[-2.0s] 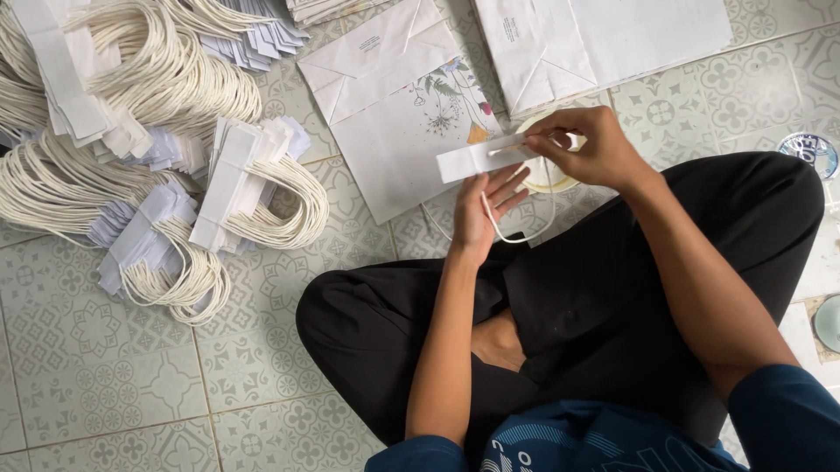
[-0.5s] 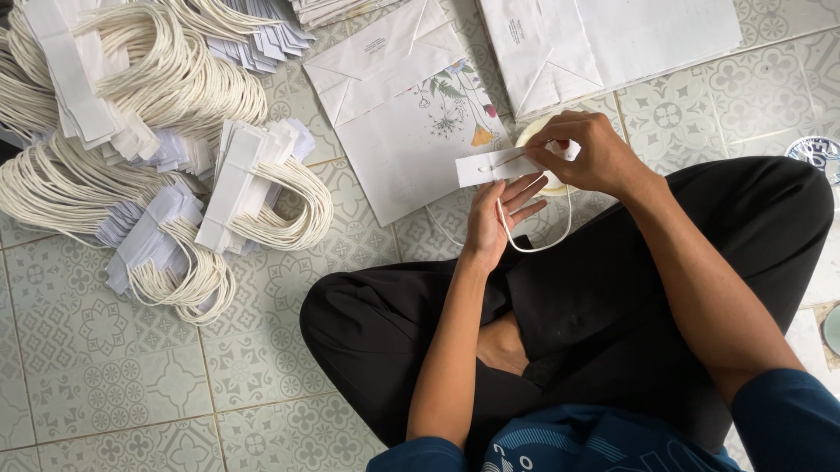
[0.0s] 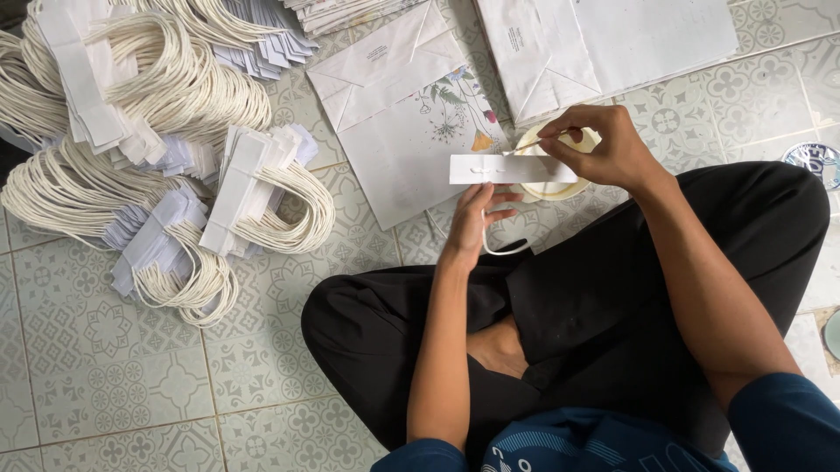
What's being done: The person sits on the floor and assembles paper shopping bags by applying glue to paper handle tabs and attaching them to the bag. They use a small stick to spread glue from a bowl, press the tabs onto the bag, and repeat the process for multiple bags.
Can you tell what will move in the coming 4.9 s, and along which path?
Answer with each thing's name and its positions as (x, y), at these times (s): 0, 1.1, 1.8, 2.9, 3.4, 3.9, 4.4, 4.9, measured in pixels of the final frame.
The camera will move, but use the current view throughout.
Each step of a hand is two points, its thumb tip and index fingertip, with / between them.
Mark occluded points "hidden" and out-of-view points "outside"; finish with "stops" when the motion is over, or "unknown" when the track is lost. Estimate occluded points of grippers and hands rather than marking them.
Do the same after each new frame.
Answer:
white cord handle with paper tab: (509, 172) (482, 198) (484, 200) stops
thin glue stick: (535, 143) (504, 153) (505, 156) (505, 159) (505, 159) (504, 167) (503, 171) (501, 178)
left hand: (490, 184)/(503, 177) (467, 186)/(468, 183) (468, 188)/(468, 180) (467, 189)/(472, 190) (466, 189)/(472, 190) (463, 188)/(469, 187) stops
right hand: (547, 145)/(546, 138) (508, 153)/(514, 150) (511, 153)/(515, 150) (514, 155)/(516, 153) (513, 156)/(515, 152) (512, 162)/(514, 158) (512, 168)/(514, 164) (509, 173)/(514, 170)

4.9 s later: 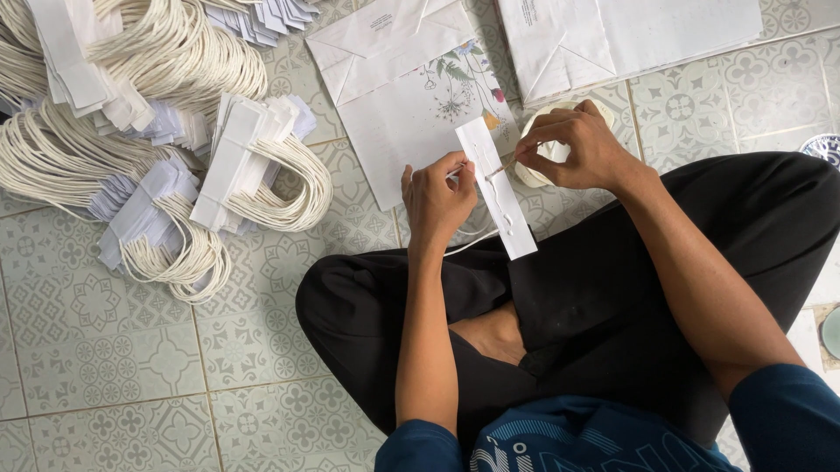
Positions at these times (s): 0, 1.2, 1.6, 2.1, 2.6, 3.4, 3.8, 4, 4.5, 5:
white cord handle with paper tab: (493, 190) (488, 186) (486, 185) (484, 184) (481, 183) (479, 182) (475, 177) (467, 160) (477, 118) (574, 60)
thin glue stick: (512, 163) (510, 178) (510, 184) (512, 190) (515, 196) (518, 204) (576, 139) (609, 142) stops
left hand: (466, 170)/(472, 168) (459, 167)/(464, 165) (458, 166)/(462, 164) (454, 166)/(459, 163) (451, 163)/(455, 161) (447, 165)/(453, 162) (446, 165)/(449, 162) (435, 159)/(437, 152) (443, 153)/(446, 147) (404, 196)/(376, 189)
right hand: (521, 158)/(526, 155) (521, 171)/(528, 168) (521, 176)/(528, 176) (523, 180)/(531, 182) (527, 184)/(536, 188) (529, 190)/(539, 196) (584, 141)/(584, 135) (610, 140)/(612, 132) (509, 146)/(499, 151) (642, 70)/(616, 89)

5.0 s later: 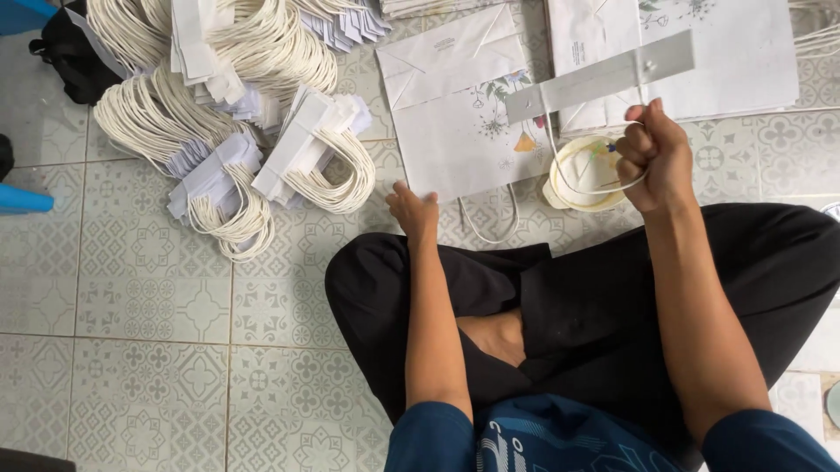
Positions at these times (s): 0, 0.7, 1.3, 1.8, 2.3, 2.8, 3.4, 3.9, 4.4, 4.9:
white cord handle with paper tab: (600, 87) (664, 43) (670, 42) (648, 43) (606, 125) (491, 214) (473, 191) (485, 182) (477, 200) (487, 204)
white floral paper bag: (463, 102) (442, 106) (469, 85) (448, 98) (435, 90) (423, 92) (413, 94) (407, 96) (417, 97) (430, 95)
left hand: (431, 196)/(407, 186) (477, 155)/(476, 144) (440, 204)/(441, 167) (429, 201)/(428, 191) (417, 173)/(415, 171) (418, 171)/(417, 170) (419, 172)/(423, 173) (423, 175)/(426, 175) (428, 176)/(430, 177) (432, 179)/(432, 183)
right hand: (661, 102)/(635, 117) (723, 73)/(705, 90) (727, 69)/(711, 87) (696, 70)/(680, 89) (654, 152)/(632, 169) (529, 236)/(520, 237) (492, 217)/(510, 229) (461, 196)/(474, 212) (481, 235)/(488, 222) (522, 197)/(526, 197)

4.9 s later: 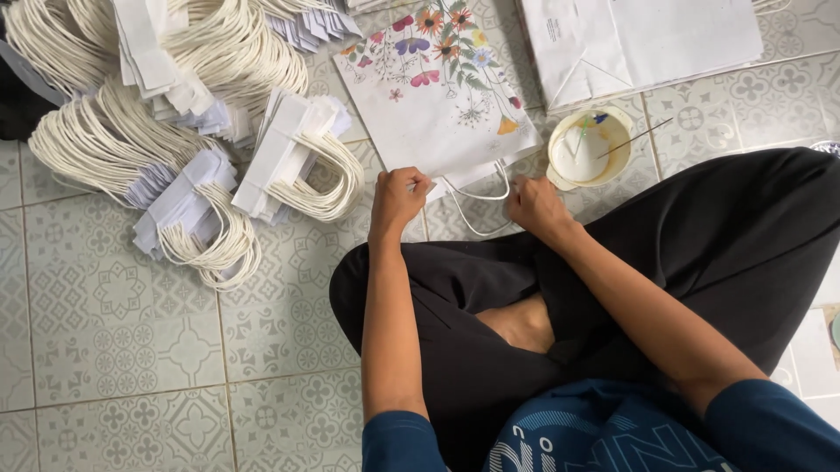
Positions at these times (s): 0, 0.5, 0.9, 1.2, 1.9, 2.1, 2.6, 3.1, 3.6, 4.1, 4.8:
white cord handle with paper tab: (479, 202) (481, 201) (482, 200) (483, 199) (483, 200) (484, 198) (487, 196) (484, 205) (427, 226) stops
right hand: (514, 191)/(517, 191) (514, 197)/(515, 194) (514, 200)/(516, 202) (515, 199)/(517, 200) (513, 199)/(518, 201) (513, 199)/(516, 201) (510, 197)/(514, 200) (500, 199)/(511, 187) (442, 202)/(443, 168) (453, 210)/(465, 162) (413, 205)/(420, 164)

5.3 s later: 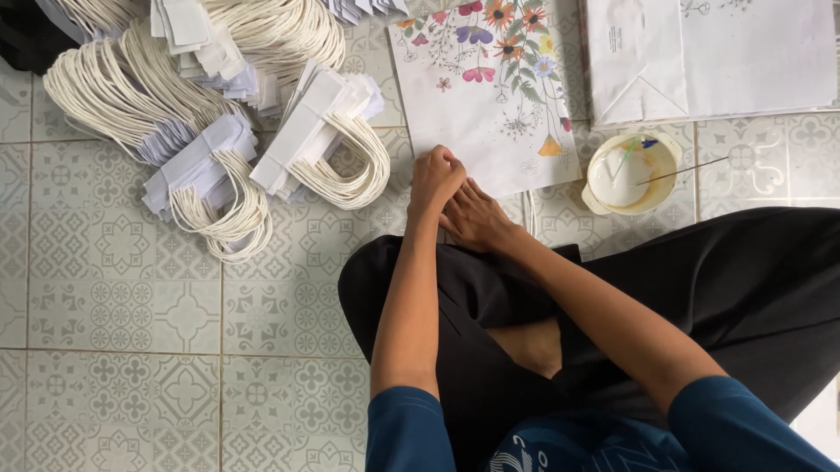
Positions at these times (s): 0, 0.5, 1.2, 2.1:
white floral paper bag: (482, 96) (478, 93) (471, 91) outside
left hand: (453, 163)/(452, 163) (474, 181)/(444, 159) (474, 174)/(442, 155) (480, 203)/(419, 104)
right hand: (434, 220)/(439, 185) (499, 195)/(544, 169) (514, 179)/(543, 155) (623, 100)/(597, 99)

